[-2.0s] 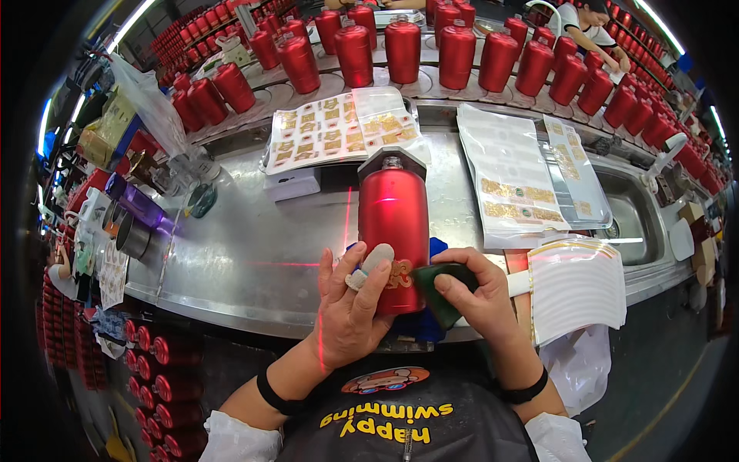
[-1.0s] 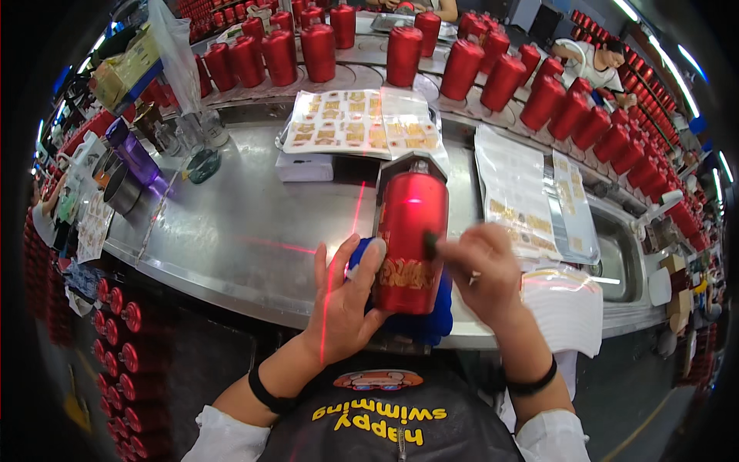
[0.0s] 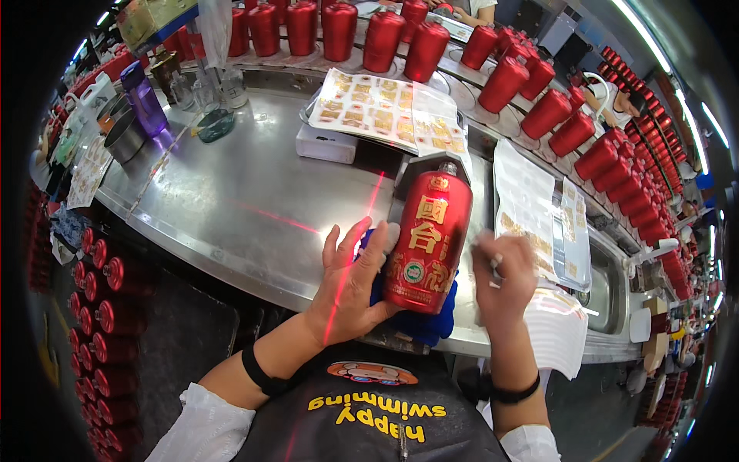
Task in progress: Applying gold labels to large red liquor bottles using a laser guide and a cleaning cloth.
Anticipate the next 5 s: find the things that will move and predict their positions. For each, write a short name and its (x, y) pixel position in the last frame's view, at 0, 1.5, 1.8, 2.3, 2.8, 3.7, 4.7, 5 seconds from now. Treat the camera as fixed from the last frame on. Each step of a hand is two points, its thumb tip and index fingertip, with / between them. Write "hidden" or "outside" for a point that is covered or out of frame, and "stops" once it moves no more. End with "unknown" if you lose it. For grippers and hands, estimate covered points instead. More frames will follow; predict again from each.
large red liquor bottle: (428, 240) (419, 229) (419, 229) (418, 231) (415, 229) (422, 227) (424, 226) (430, 228)
dark green squeegee: (482, 256) (427, 320) (417, 329) (434, 322) (437, 297) hidden hidden hidden
left hand: (402, 304)/(384, 223) (402, 299)/(382, 219) (403, 306)/(386, 221) (397, 306)/(379, 223) (385, 271)/(376, 224) (366, 268)/(366, 223) (371, 267)/(368, 224) (396, 291)/(377, 223)
right hand: (451, 283)/(461, 265) (413, 311)/(412, 288) (397, 326)/(394, 305) (426, 330)/(439, 311) (441, 285)/(446, 279) (552, 292)/(558, 279) (538, 287)/(546, 281) (537, 285)/(541, 281)

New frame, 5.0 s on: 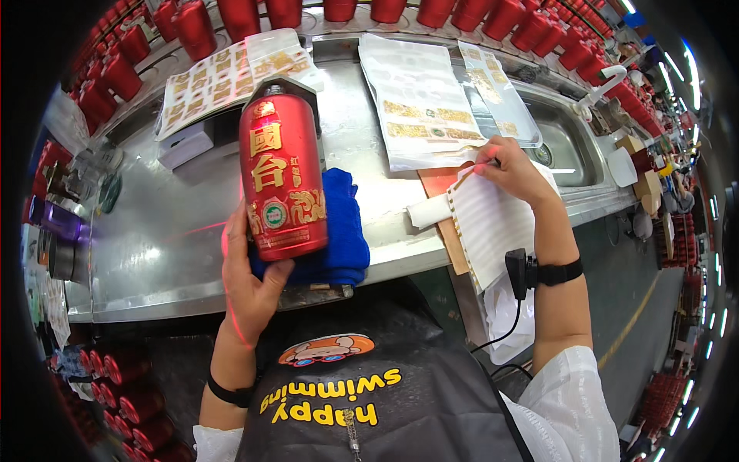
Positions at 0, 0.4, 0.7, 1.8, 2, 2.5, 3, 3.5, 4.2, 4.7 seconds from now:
large red liquor bottle: (284, 176) (276, 174) (256, 178) (275, 175) (276, 174) stops
dark green squeegee: hidden hidden hidden hidden hidden hidden (393, 225) (396, 224) (414, 226) (410, 223)
thin gold strip label: (473, 165) (444, 167) (324, 256) (332, 242) (330, 242) (327, 243) (344, 242) (343, 241) (353, 243) (351, 242)
left hand: (287, 260)/(245, 200) (306, 252)/(254, 191) (291, 268)/(280, 232) (295, 242)/(257, 213) (293, 242)/(258, 214) (265, 248)/(239, 220) (298, 283)/(308, 284) (301, 283)/(309, 285) (301, 277)/(312, 277) (302, 277)/(311, 280)
right hand: (478, 172)/(481, 166) (456, 182)/(461, 177) (335, 264)/(339, 253) (342, 242)/(350, 237) (342, 242)/(351, 239) (337, 243)/(346, 239) (366, 250)/(379, 243) (368, 240)/(383, 242) (388, 244)/(402, 244) (383, 236)/(398, 237)

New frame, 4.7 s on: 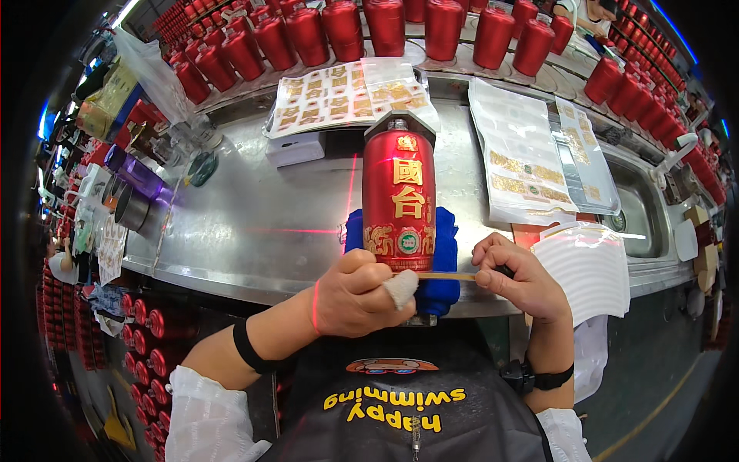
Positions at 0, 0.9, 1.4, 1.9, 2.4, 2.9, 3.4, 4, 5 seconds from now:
dark green squeegee: (502, 271) (490, 270) (484, 269) (481, 268) (477, 267) (470, 268) (465, 268) (465, 270) (458, 272)
thin gold strip label: (445, 276) (427, 275) (439, 274) (431, 273) (425, 274) (420, 274) stops
left hand: (395, 298)/(406, 303) (384, 300)/(391, 305) (395, 298)/(412, 302) (382, 301)/(399, 301) (390, 293)/(403, 295) (389, 297)/(403, 296) (386, 298)/(403, 296) (388, 292)/(406, 293) (397, 272)/(392, 250)
right hand: (478, 278)/(489, 282) (463, 276)/(475, 279) (456, 275)/(470, 280) (455, 265)/(456, 273) (449, 275)/(464, 277) (441, 277)/(457, 277) (436, 276)/(449, 274) (438, 279)/(448, 280) (433, 282)/(441, 275)

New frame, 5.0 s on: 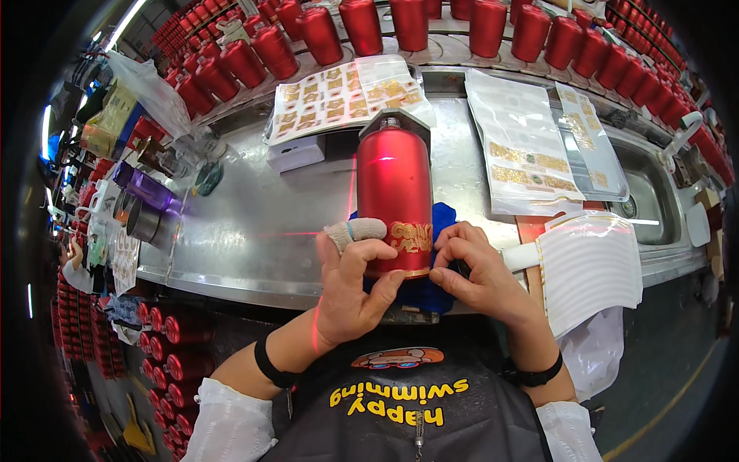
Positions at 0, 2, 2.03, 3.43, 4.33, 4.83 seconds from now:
dark green squeegee: (458, 268) (459, 268) (459, 268) (432, 268) (442, 266) (440, 263)
thin gold strip label: (415, 273) (416, 273) (416, 273) (399, 267) stops
left hand: (395, 270)/(388, 249) (402, 269)/(375, 225) (399, 272)/(375, 230) (392, 273)/(383, 228) (403, 271)/(364, 208) (410, 274)/(377, 208)
right hand: (434, 279)/(441, 272) (434, 279)/(443, 270) (434, 279)/(443, 271) (430, 256)/(436, 244) (440, 253)/(443, 244) (443, 250)/(445, 242)

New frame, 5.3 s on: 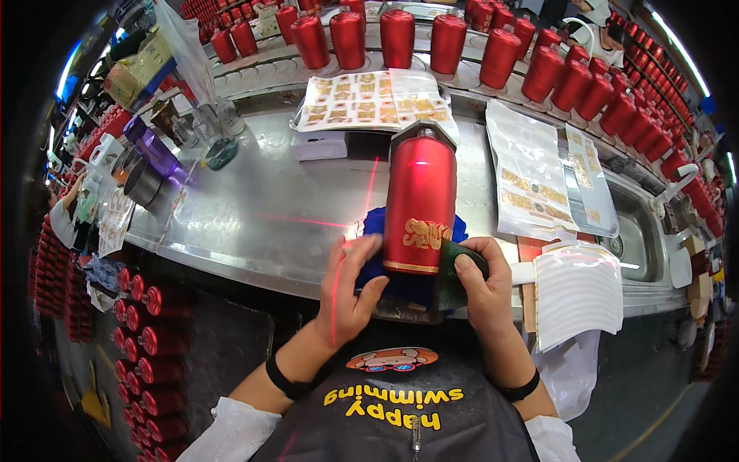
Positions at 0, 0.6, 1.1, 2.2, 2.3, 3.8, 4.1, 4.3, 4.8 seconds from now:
large red liquor bottle: (419, 204) (416, 201) (411, 202) (408, 205) (409, 204) (394, 191) (393, 195) (395, 197) (402, 206)
dark green squeegee: (456, 269) (449, 268) hidden hidden hidden hidden (439, 182) (442, 182) (450, 190)
thin gold strip label: (410, 268) (408, 265) (400, 267) (401, 272) (402, 273) (387, 256) (384, 259) (388, 261) (394, 273)
square gold character label: hidden hidden (597, 211) hidden hidden (399, 172) (400, 190) (401, 186) (411, 189)
left hand: (393, 279)/(376, 235) (397, 266)/(388, 220) (404, 268)/(376, 205) (397, 271)/(373, 203) (397, 268)/(370, 201) (406, 192)/(370, 143) (400, 179)/(372, 143) (398, 176)/(375, 145) (407, 185)/(379, 151)
right hand: (458, 256)/(458, 250) (451, 256)/(452, 249) (560, 238)/(549, 219) (554, 169)/(559, 169) (554, 166)/(557, 165) (404, 166)/(417, 162) (410, 176)/(425, 172) (411, 180)/(427, 176) (418, 182)/(435, 180)

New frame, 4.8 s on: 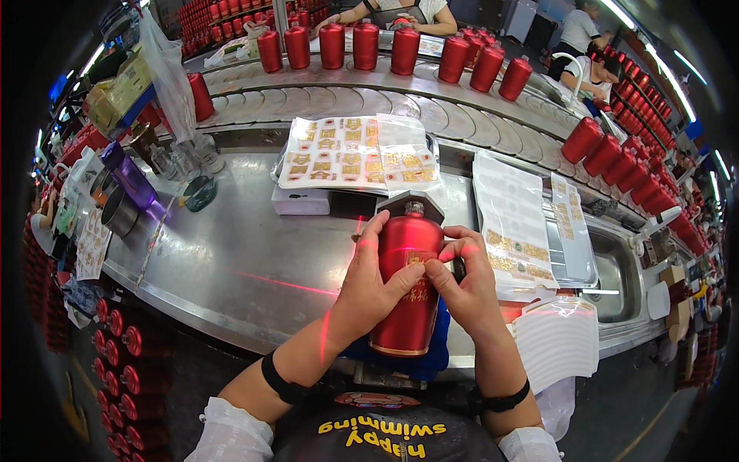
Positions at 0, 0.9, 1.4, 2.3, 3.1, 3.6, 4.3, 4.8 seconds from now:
large red liquor bottle: (406, 283) (387, 268) (376, 261) (366, 257) (360, 248) (353, 237) (357, 263) (211, 290)
dark green squeegee: (457, 269) (432, 255) (423, 250) (371, 223) (376, 199) (417, 220) hidden hidden
thin gold strip label: (398, 351) (378, 333) (368, 325) (359, 316) (353, 309) hidden hidden hidden
square gold character label: (419, 271) (393, 253) (383, 246) hidden (362, 235) (356, 222) (367, 252) (214, 300)
left hand: (414, 264)/(382, 215) (392, 251)/(364, 205) (370, 234)/(358, 206) (372, 255)/(343, 212) (361, 317)/(324, 242) (355, 302)/(375, 256) (371, 192)/(376, 206) (176, 261)/(181, 244)
right hand: (426, 260)/(442, 255) (397, 251)/(419, 243) (393, 247)/(412, 235) (364, 219)/(375, 203) (368, 211)/(378, 203) (411, 214)/(421, 210) (440, 54)/(445, 49) unknown

